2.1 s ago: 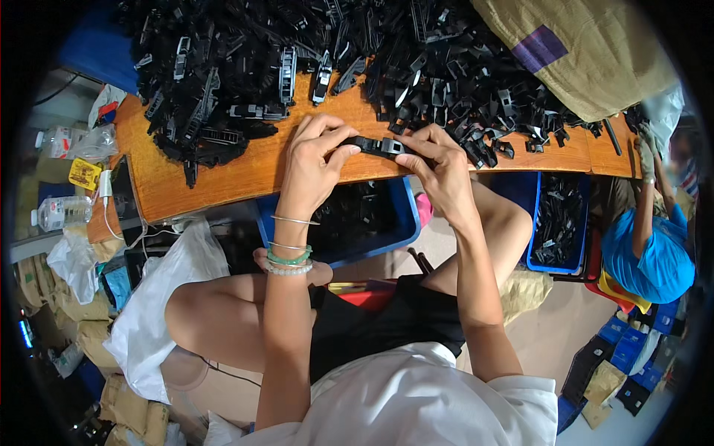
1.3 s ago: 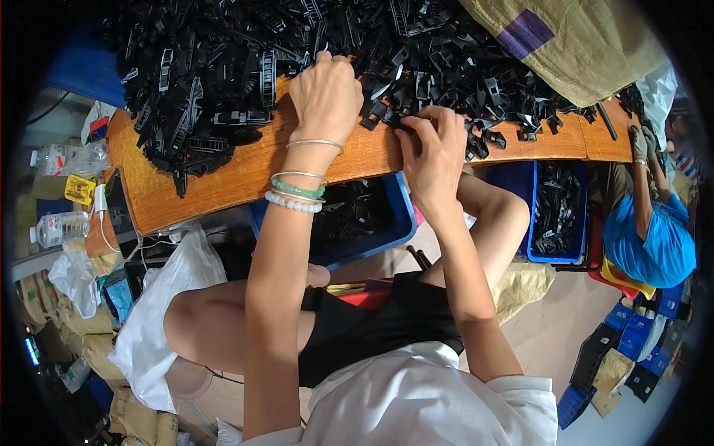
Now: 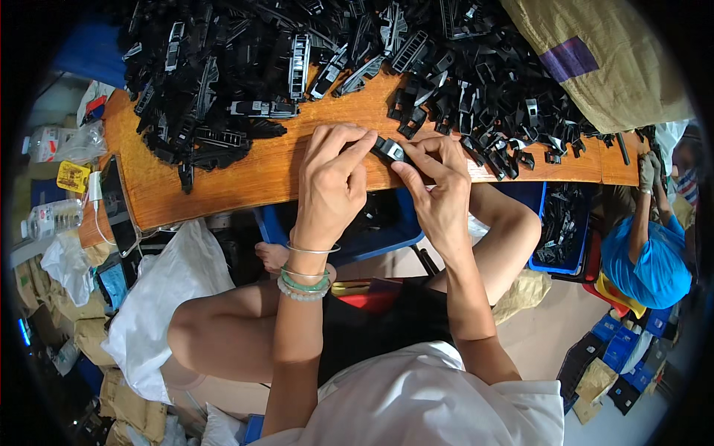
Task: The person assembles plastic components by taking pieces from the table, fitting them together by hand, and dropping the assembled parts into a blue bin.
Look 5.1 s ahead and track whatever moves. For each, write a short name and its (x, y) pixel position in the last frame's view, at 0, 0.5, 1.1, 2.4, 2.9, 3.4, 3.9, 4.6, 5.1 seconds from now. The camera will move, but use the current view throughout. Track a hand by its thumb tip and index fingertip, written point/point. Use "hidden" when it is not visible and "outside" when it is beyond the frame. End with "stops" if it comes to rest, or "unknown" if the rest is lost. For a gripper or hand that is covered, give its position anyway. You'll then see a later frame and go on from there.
long black plastic body: (358, 77) (367, 70) (386, 141) hidden hidden hidden hidden hidden hidden
small black plastic cap: (407, 130) (407, 130) (434, 151) hidden hidden hidden hidden hidden hidden
long black plastic body: hidden hidden (355, 79) (355, 107) (361, 109) (370, 148) (364, 151) hidden hidden
small black plastic cap: hidden hidden hidden (395, 93) (400, 115) (404, 138) (383, 150) hidden hidden
long black plastic body: (329, 74) (329, 74) (329, 74) (329, 74) (329, 74) (329, 74) (329, 74) (339, 60) (369, 155)
small black plastic cap: hidden hidden hidden hidden hidden hidden hidden (465, 141) (426, 153)
left hand: (355, 154)/(371, 134) (358, 96)/(352, 77) (371, 150)/(376, 123) (343, 115)/(339, 106) (351, 98)/(344, 95) (357, 155)/(355, 137) (358, 160)/(361, 139) (338, 91)/(330, 69) (350, 163)/(352, 139)
right hand: (397, 167)/(402, 148) (417, 154)/(416, 136) (438, 151)/(428, 133) (402, 114)/(399, 98) (388, 93)/(386, 82) (406, 147)/(402, 129) (391, 171)/(390, 145) (460, 156)/(468, 149) (424, 167)/(433, 148)

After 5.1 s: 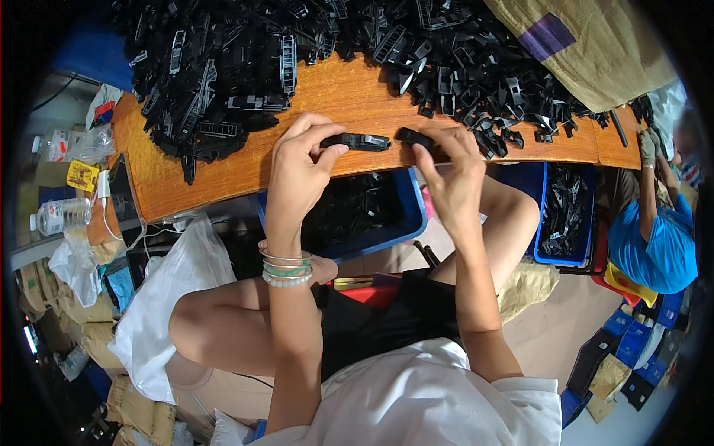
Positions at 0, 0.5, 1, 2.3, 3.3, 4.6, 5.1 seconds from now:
small black plastic cap: (414, 138) (372, 142) hidden hidden hidden hidden hidden
long black plastic body: (288, 64) (288, 64) (282, 60) (352, 153) hidden hidden hidden
long black plastic body: hidden hidden hidden (356, 77) (364, 71) (376, 139) (378, 140)
small black plastic cap: hidden hidden hidden hidden (495, 143) (396, 148) (395, 145)
left hand: (343, 152)/(343, 129) (349, 150)/(351, 132) (294, 73)/(270, 69) (348, 167)/(341, 156) (356, 83)/(348, 63) (359, 142)/(364, 122) (354, 138)/(368, 121)
right hand: (413, 152)/(420, 133) (387, 154)/(383, 133) (408, 198)/(409, 182) (396, 158)/(399, 139) (489, 154)/(499, 142) (406, 165)/(412, 140) (400, 165)/(405, 143)

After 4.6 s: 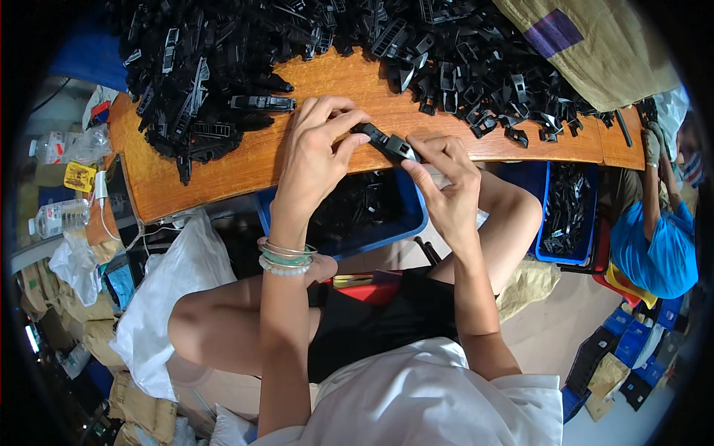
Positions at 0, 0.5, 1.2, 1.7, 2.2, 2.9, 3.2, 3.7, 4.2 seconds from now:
long black plastic body: (263, 103) (263, 103) (371, 137) (367, 136) (361, 145) hidden hidden hidden hidden
small black plastic cap: hidden hidden (426, 110) (411, 136) (386, 145) hidden hidden hidden hidden
long black plastic body: hidden hidden (251, 128) (251, 128) (251, 128) (252, 131) (293, 124) (327, 128) (347, 151)
small black plastic cap: hidden hidden hidden hidden hidden (414, 97) (398, 111) (405, 122) (383, 146)
left hand: (359, 139)/(364, 118) (354, 136)/(369, 118) (354, 136)/(362, 119) (349, 142)/(348, 122) (367, 154)/(362, 129) (301, 127)/(273, 124) (316, 154)/(304, 152) (325, 147)/(307, 135) (330, 160)/(327, 143)
right hand: (408, 163)/(415, 138) (401, 164)/(407, 141) (419, 113)/(432, 103) (418, 149)/(425, 131) (401, 170)/(400, 148) (419, 109)/(429, 94) (399, 122)/(408, 107) (397, 134)/(401, 114) (388, 162)/(385, 138)

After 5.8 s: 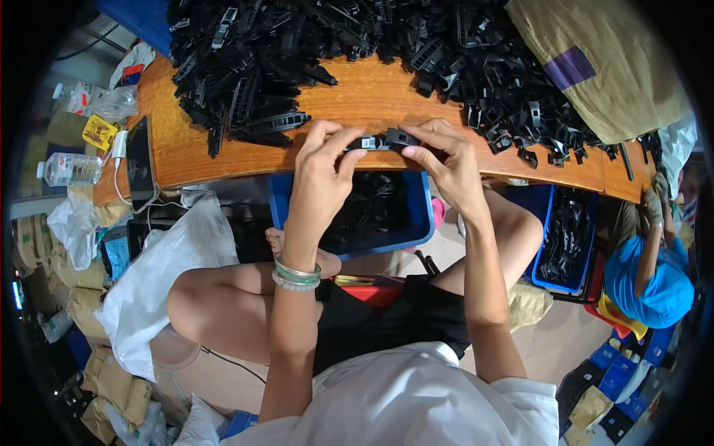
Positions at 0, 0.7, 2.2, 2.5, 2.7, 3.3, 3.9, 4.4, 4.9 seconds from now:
long black plastic body: (367, 143) (366, 221) hidden hidden hidden hidden hidden hidden hidden
long black plastic body: (279, 123) (279, 123) (348, 143) hidden hidden hidden hidden hidden hidden
long black plastic body: hidden hidden (335, 116) (335, 116) (344, 91) (360, 141) (362, 142) (365, 143) hidden
small black plastic cap: hidden hidden (395, 102) (395, 102) (397, 100) (389, 129) (401, 120) (390, 134) hidden
left hand: (354, 149)/(357, 131) (264, 154)/(259, 136) (344, 154)/(340, 134) (344, 142)/(344, 123) (355, 123)/(344, 98) (355, 153)/(349, 136) unknown
right hand: (406, 148)/(404, 123) (394, 204)/(385, 184) (375, 156)/(371, 135) (400, 134)/(400, 118) (409, 105)/(412, 84) (400, 133)/(393, 121) (409, 124)/(415, 140) (400, 141)/(400, 121) (381, 193)/(374, 173)

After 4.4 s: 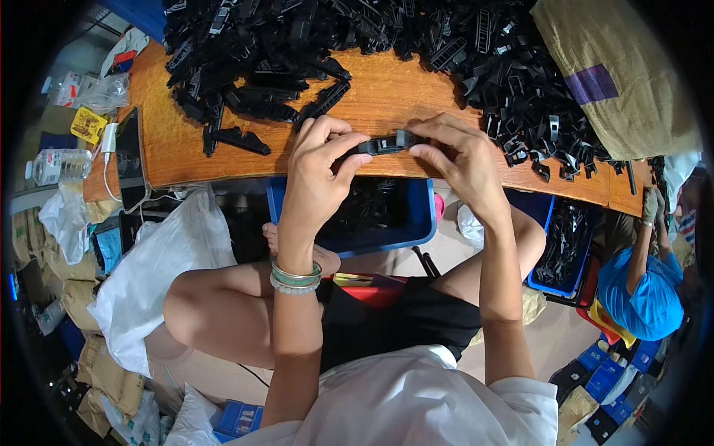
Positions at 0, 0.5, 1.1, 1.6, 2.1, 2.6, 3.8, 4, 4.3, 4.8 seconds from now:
long black plastic body: (322, 103) (322, 103) (349, 131) (369, 145) (376, 140) (374, 223) hidden hidden hidden hidden
small black plastic cap: hidden hidden (467, 122) (399, 144) (403, 132) (397, 217) hidden hidden hidden hidden
long black plastic body: (241, 139) (241, 139) (241, 139) (241, 139) (241, 139) (241, 139) (381, 137) stops
small black plastic cap: hidden hidden hidden hidden hidden hidden (429, 129) (440, 124) (436, 125) (409, 137)
left hand: (366, 158)/(363, 138) (375, 176)/(366, 130) (357, 150)/(354, 144) (359, 151)/(356, 132) (363, 150)/(361, 134) (323, 155)/(322, 141) (369, 148)/(363, 132) (366, 147)/(360, 129) (369, 147)/(367, 128) (370, 146)/(371, 126)
right hand: (415, 146)/(417, 124) (392, 200)/(386, 178) (467, 134)/(477, 126) (398, 156)/(393, 131) (408, 148)/(399, 125) (401, 219)/(393, 195) (445, 127)/(447, 131) (450, 136)/(461, 131) (447, 134)/(451, 120) (424, 150)/(423, 128)

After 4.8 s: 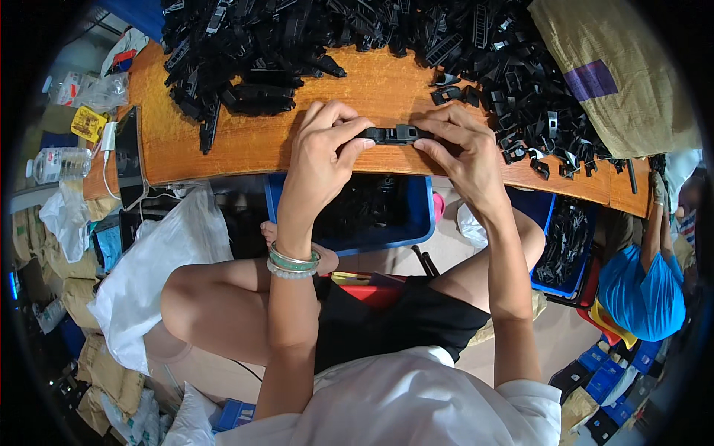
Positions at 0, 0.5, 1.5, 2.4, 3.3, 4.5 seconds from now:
long black plastic body: (264, 105) (265, 102) (370, 126) hidden hidden hidden
small black plastic cap: (445, 95) (445, 95) (406, 121) hidden hidden hidden
long black plastic body: hidden hidden (320, 64) (329, 69) (350, 137) hidden
small black plastic cap: hidden hidden hidden (439, 83) (385, 129) hidden
small black plastic cap: hidden hidden hidden hidden (444, 86) (414, 87)
left hand: (366, 143)/(367, 124) (277, 118)/(278, 98) (363, 135)/(353, 116) (364, 111)/(355, 101) (333, 147)/(334, 130) (270, 154)/(266, 129)
right hand: (420, 147)/(419, 126) (411, 188)/(412, 176) (411, 131)/(409, 110) (441, 95)/(440, 76) (390, 135)/(387, 122) (423, 97)/(425, 88)

